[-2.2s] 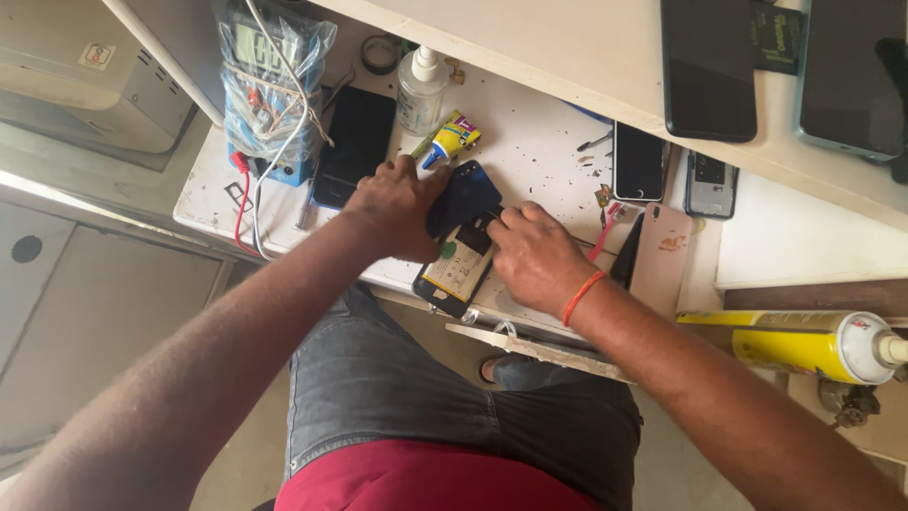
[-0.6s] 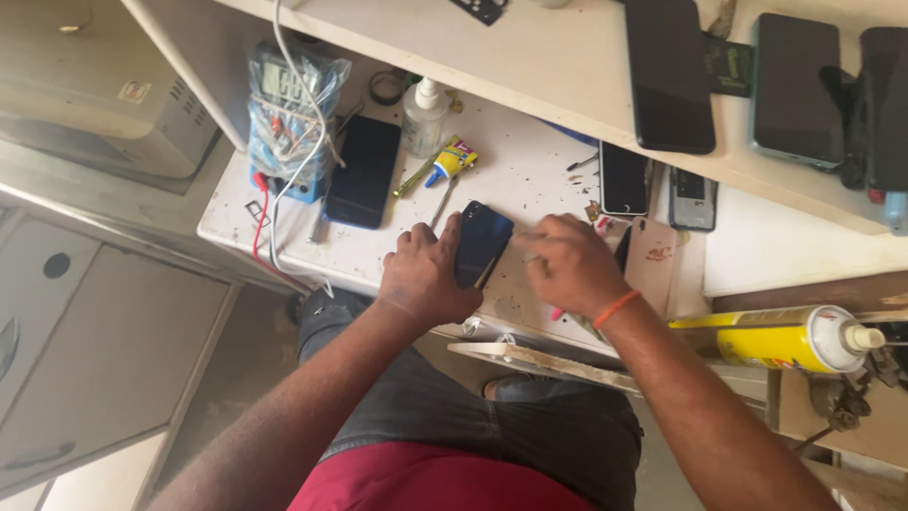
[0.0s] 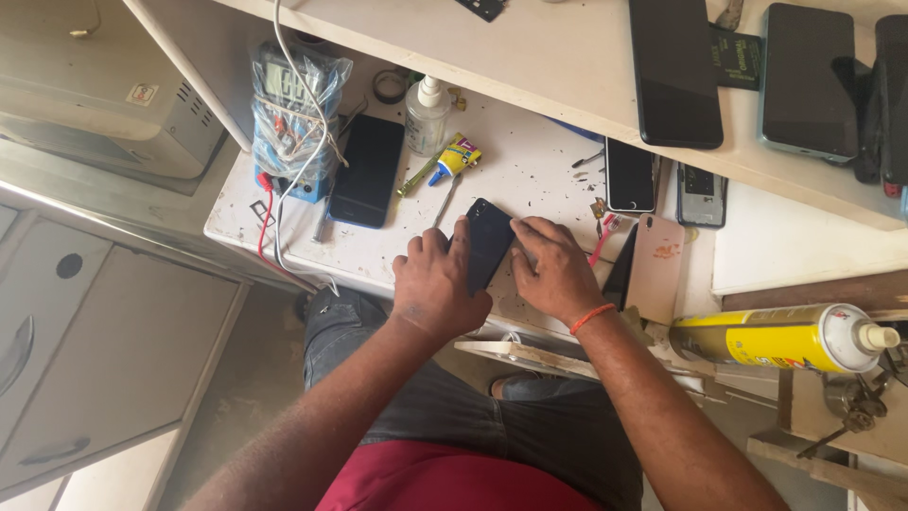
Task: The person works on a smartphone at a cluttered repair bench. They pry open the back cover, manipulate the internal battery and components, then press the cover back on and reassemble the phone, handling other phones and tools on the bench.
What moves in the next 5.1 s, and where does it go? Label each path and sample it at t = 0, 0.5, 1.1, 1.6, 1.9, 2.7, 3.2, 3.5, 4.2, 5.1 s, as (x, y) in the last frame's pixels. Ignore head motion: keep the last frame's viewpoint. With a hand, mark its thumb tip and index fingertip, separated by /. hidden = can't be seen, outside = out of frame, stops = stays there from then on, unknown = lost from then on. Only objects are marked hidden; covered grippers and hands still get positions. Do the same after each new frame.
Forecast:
dark blue phone back cover: (474, 251) (471, 256) (468, 258) (469, 259) (468, 263) (455, 240) (453, 237) (453, 236) (455, 236) (430, 212)
left hand: (477, 299)/(456, 218) (480, 305)/(448, 230) (474, 305)/(446, 247) (471, 306)/(440, 242) (471, 330)/(420, 248) (440, 286)/(431, 255) (430, 278)/(423, 244) (433, 280)/(426, 246) (431, 278)/(425, 248) (381, 230)/(396, 228)
right hand: (518, 253)/(515, 222) (511, 251)/(510, 225) (506, 251)/(504, 227) (503, 254)/(503, 228) (507, 251)/(508, 221) (514, 293)/(502, 257) (468, 299)/(440, 267) (462, 305)/(437, 274) (521, 253)/(515, 204) (503, 271)/(479, 201)

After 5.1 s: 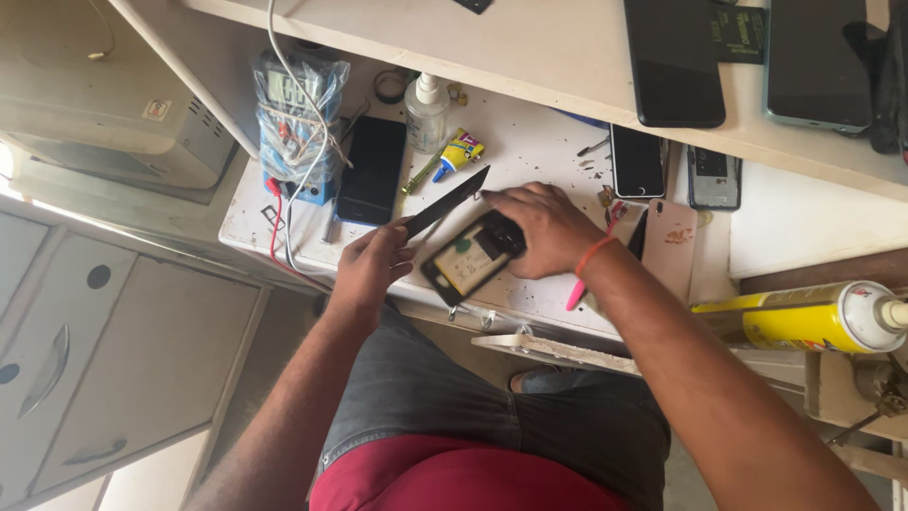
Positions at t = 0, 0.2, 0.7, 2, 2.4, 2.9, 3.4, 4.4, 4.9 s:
dark blue phone back cover: (438, 209) (448, 212) (496, 212) (509, 235) (493, 215) (494, 218) (493, 218) (496, 222) (496, 226)
left hand: (391, 230)/(406, 227) (394, 225)/(408, 225) (462, 209)/(482, 203) (491, 266)/(518, 189) (482, 253)/(493, 186) (482, 255)/(495, 193) (483, 255)/(496, 192) (492, 256)/(505, 186) (494, 256)/(507, 187)
right hand: (513, 264)/(486, 195) (515, 283)/(518, 204) (565, 221)/(545, 217) (534, 202)/(524, 204) (553, 228)/(543, 226) (533, 240)/(530, 236) (534, 238)/(526, 238) (521, 267)/(528, 259) (526, 271)/(531, 266)

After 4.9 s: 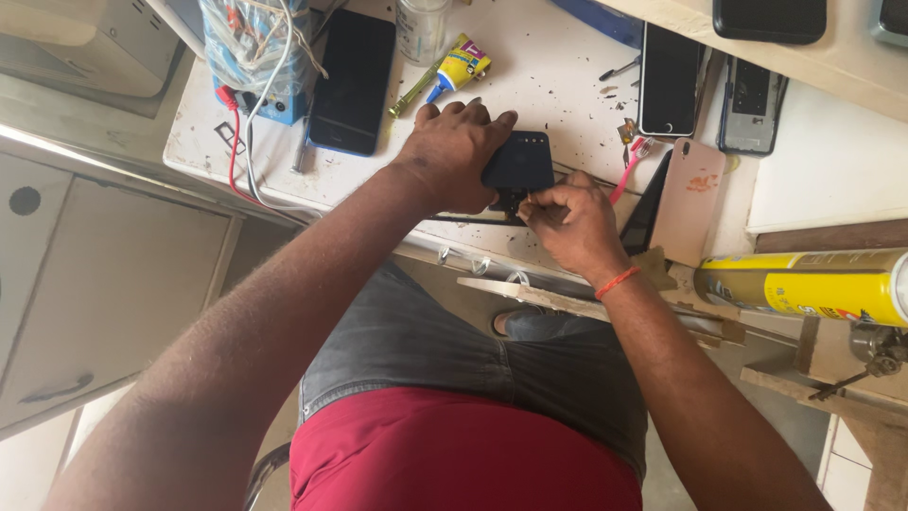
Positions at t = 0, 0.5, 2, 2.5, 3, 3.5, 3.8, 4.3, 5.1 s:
left hand: (490, 195)/(509, 115) (494, 193)/(508, 112) (513, 212)/(522, 122) (519, 215)/(524, 122) (518, 220)/(529, 116) (512, 219)/(515, 136) (513, 219)/(517, 136) (510, 221)/(515, 132) (519, 214)/(524, 145)
right hand: (522, 213)/(529, 207) (524, 211)/(530, 208) (531, 211)/(537, 205) (528, 212)/(541, 205) (535, 215)/(555, 194) (531, 220)/(558, 200) (537, 209)/(542, 190) (552, 236)/(527, 221) (533, 227)/(530, 225)

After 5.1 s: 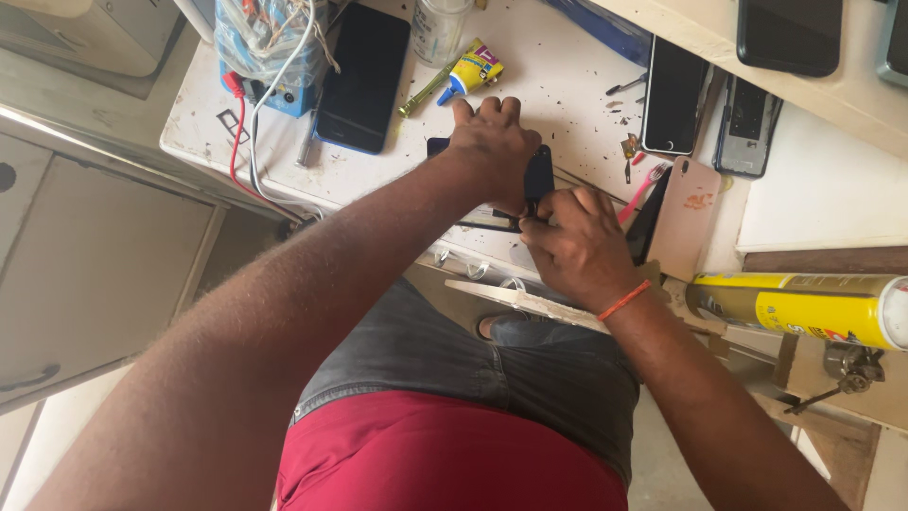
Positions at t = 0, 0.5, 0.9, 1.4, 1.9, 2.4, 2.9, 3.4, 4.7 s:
dark blue phone back cover: (491, 170) (493, 169) (496, 170) (497, 168) (492, 171) (497, 168) (495, 168) (493, 168) (489, 191)
left hand: (515, 220)/(523, 153) (515, 223)/(530, 148) (513, 224)/(541, 155) (521, 223)/(567, 132) (510, 219)/(553, 134) (515, 225)/(564, 135) (517, 223)/(564, 133) (517, 224)/(551, 136) (503, 243)/(550, 160)
right hand: (529, 235)/(527, 232) (535, 233)/(535, 213) (529, 240)/(525, 227) (518, 241)/(519, 227) (513, 238)/(518, 226) (520, 241)/(521, 225) (519, 238)/(521, 228) (555, 229)/(549, 216) (532, 236)/(552, 179)

